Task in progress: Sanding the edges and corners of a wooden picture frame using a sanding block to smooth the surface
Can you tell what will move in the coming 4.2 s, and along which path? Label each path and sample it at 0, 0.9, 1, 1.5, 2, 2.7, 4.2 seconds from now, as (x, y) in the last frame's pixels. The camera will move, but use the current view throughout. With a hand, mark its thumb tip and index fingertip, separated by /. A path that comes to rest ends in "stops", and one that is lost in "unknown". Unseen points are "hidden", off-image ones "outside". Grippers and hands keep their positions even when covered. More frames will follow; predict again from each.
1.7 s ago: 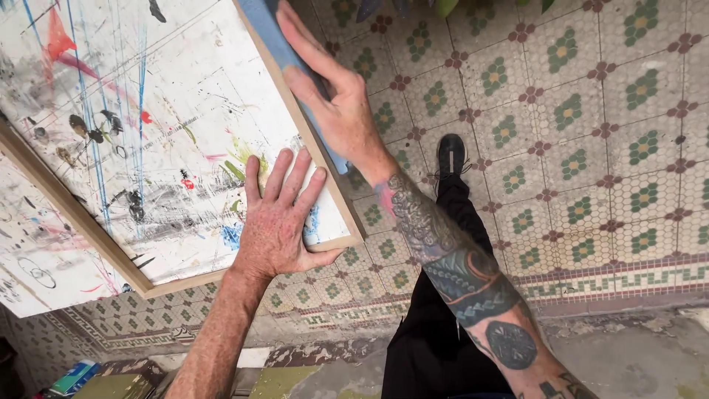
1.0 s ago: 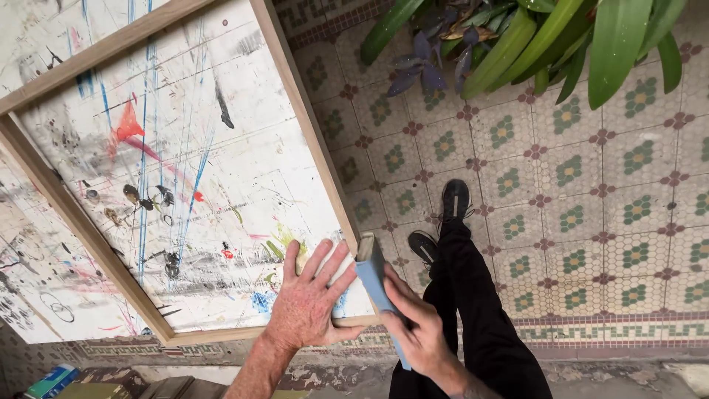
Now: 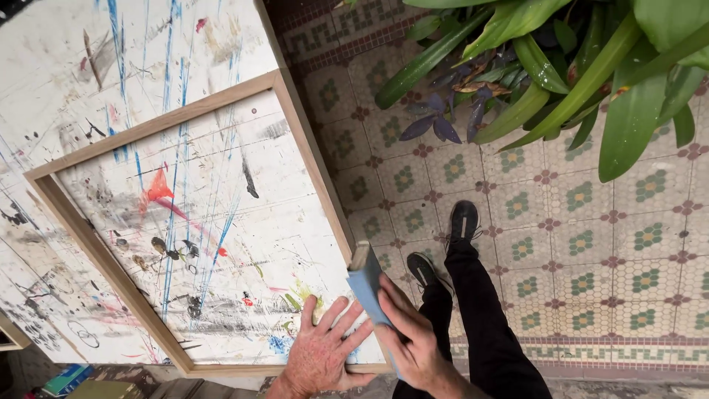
blue sanding block: (374, 301) (369, 284) (344, 220) (311, 141) (295, 92) (341, 243) (345, 253)
left hand: (375, 375)/(372, 319) (376, 380)/(373, 321) (377, 372)/(373, 318) (364, 357)/(369, 320) (372, 360)/(372, 320) (368, 355)/(370, 322) (373, 361)/(371, 322)
right hand: (373, 306)/(375, 274) (368, 293)/(369, 259) (346, 233)/(349, 195) (323, 170)/(322, 126) (314, 140)/(312, 91) (346, 253)/(347, 208) (348, 251)/(350, 211)

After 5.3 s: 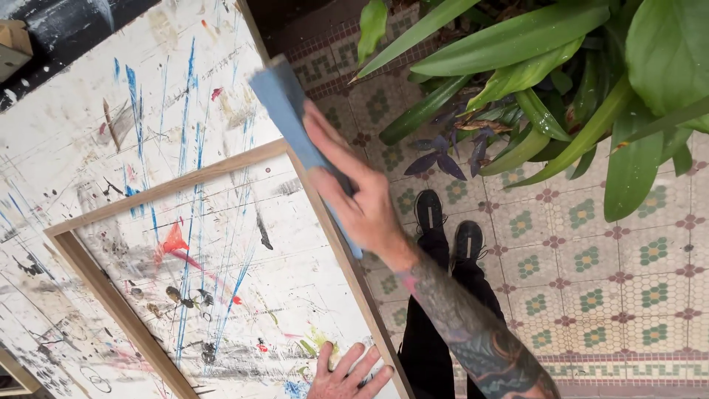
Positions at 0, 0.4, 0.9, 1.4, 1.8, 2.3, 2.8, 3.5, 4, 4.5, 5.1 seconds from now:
blue sanding block: (304, 146) (327, 196) (319, 160) (297, 125) (299, 144) (292, 127) (302, 130) (361, 291) (360, 270) (341, 201) (325, 163)
wooden picture frame: (226, 290) (228, 285) (229, 285) (229, 290) (225, 290) (227, 296) (229, 289) (237, 293) (252, 286) (254, 275) (250, 277)
left hand: outside/(390, 360) outside/(391, 361) outside/(391, 360) outside/(390, 359) (394, 397)/(390, 361) outside/(392, 365) outside/(390, 360) (385, 390)/(395, 362) outside/(395, 366) outside/(396, 367) outside/(393, 365)
right hand: (321, 186)/(318, 139) (341, 223)/(340, 187) (336, 197)/(335, 157) (320, 169)/(317, 128) (322, 182)/(318, 142) (317, 166)/(313, 125) (323, 172)/(320, 131) (361, 291)/(364, 239) (351, 271)/(374, 210) (333, 222)/(357, 163) (329, 195)/(345, 137)

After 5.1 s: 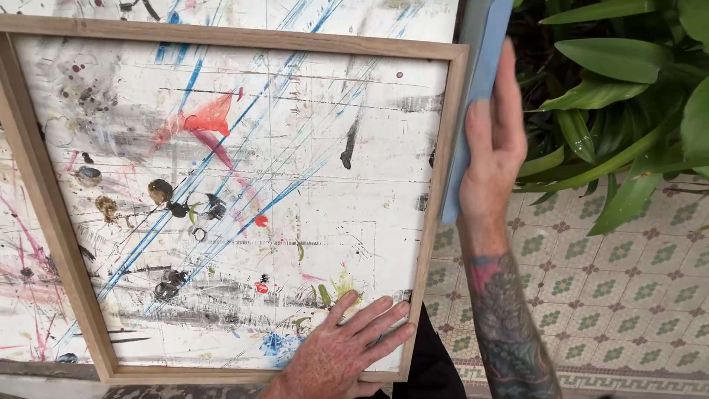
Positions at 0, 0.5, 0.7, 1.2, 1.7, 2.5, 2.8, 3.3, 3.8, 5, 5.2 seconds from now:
blue sanding block: (475, 98) (448, 218) (416, 379) (418, 382) (412, 374) (421, 323) (429, 255) (439, 279) (427, 253) (427, 300) (460, 121)
wooden picture frame: (246, 208) (253, 203) (264, 219) (308, 262) (328, 275) (242, 240) (236, 237) (235, 242) (229, 239) (247, 208) (249, 207)
left hand: (382, 396)/(410, 330) (386, 391)/(410, 326) (394, 395)/(409, 323) (394, 390)/(406, 313) (394, 390)/(404, 311) (374, 392)/(399, 323) (374, 387)/(399, 320) (377, 386)/(401, 316) (375, 388)/(398, 317) (377, 395)/(401, 327) (379, 394)/(404, 326)
right hand: (474, 129)/(504, 81) (444, 248)/(463, 204) (417, 380)/(429, 343) (414, 381)/(432, 353) (408, 378)/(425, 354) (409, 345)/(439, 302) (420, 254)/(436, 244) (431, 304)/(464, 260) (419, 263)/(445, 241) (423, 308)/(454, 263) (457, 125)/(501, 65)

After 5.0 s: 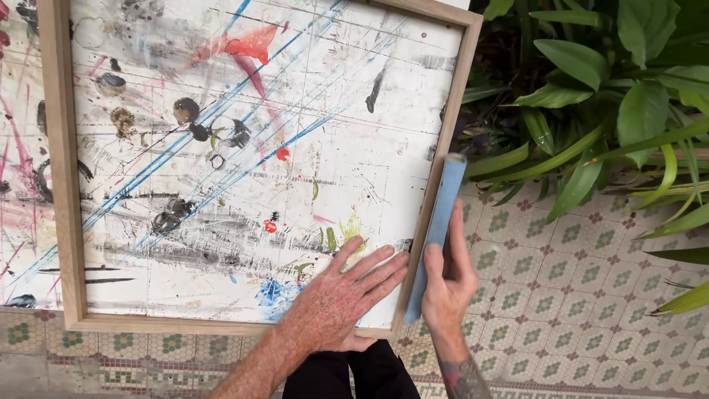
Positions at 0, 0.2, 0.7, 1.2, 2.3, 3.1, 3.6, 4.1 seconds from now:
blue sanding block: (438, 233) (480, 70) (486, 42) (467, 75) (350, 390) (486, 173) (476, 163) (480, 163)
wooden picture frame: (260, 155) (262, 154) (262, 158) (256, 155) (281, 159) (270, 178) (268, 157) (301, 156)
left hand: (372, 348)/(404, 271) (374, 347)/(407, 270) (379, 347)/(409, 272) (371, 350)/(407, 269) (293, 18)/(263, 10) (53, 151)/(32, 168) (46, 118)/(18, 122) (395, 357)/(403, 307)
right hand: (435, 237)/(461, 200) (481, 69)/(513, 29) (473, 59)/(506, 14) (453, 104)/(481, 64) outside/(355, 355) (511, 192)/(473, 118) (491, 164)/(462, 109) (490, 145)/(471, 108)

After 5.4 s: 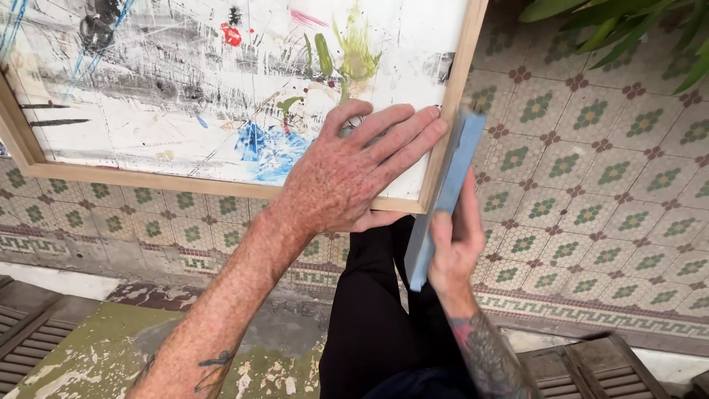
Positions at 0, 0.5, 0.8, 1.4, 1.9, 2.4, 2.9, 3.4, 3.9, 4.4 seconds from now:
blue sanding block: (445, 197) (438, 207) (443, 189) (446, 125) (469, 70) (455, 84) (432, 168) (433, 224) (455, 141) (433, 220)
wooden picture frame: (233, 33) (222, 53) (224, 41) (299, 8) outside (324, 6) (333, 6) outside (222, 42) (204, 37)
left hand: (421, 220)/(437, 128) (392, 222)/(433, 123) (391, 221)/(433, 121) (416, 228)/(431, 124) (418, 230)/(432, 132) (416, 228)/(429, 128) (411, 231)/(427, 130) (419, 233)/(431, 133) (397, 221)/(434, 117) (396, 219)/(434, 117)
right hand: (441, 209)/(469, 172) (433, 217)/(465, 183) (436, 201)/(468, 163) (442, 144)/(470, 102) (466, 74)/(500, 21) (456, 87)/(491, 37) (427, 193)/(458, 158) (425, 246)/(454, 210) (447, 158)/(483, 114) (429, 232)/(463, 192)

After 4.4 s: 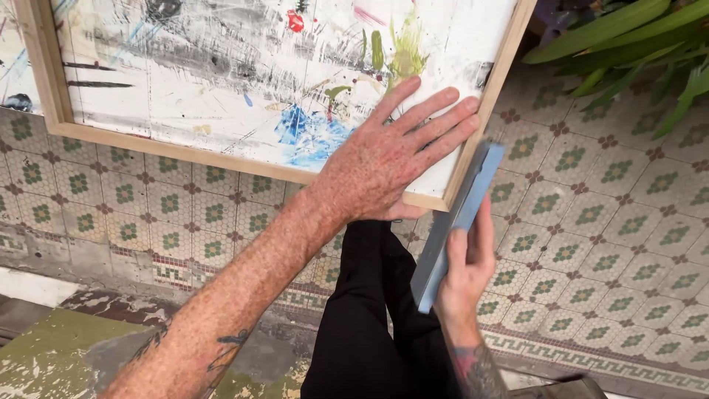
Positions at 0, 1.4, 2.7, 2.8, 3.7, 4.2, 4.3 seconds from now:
blue sanding block: (459, 222) (459, 184) (466, 140) (457, 169) (475, 102) (505, 14) (479, 94)
wooden picture frame: (277, 22) outside outside outside outside outside outside
left hand: (423, 218)/(478, 118) (418, 229)/(430, 139) (419, 232)/(437, 134) (419, 232)/(442, 134) (421, 230)/(439, 134) (414, 229)/(425, 146) (416, 230)/(418, 151)
right hand: (457, 230)/(487, 198) (454, 219)/(476, 189) (453, 180)/(491, 146) (453, 206)/(473, 176) (461, 146)/(499, 109) (490, 69)/(530, 24) (478, 136)/(494, 102)

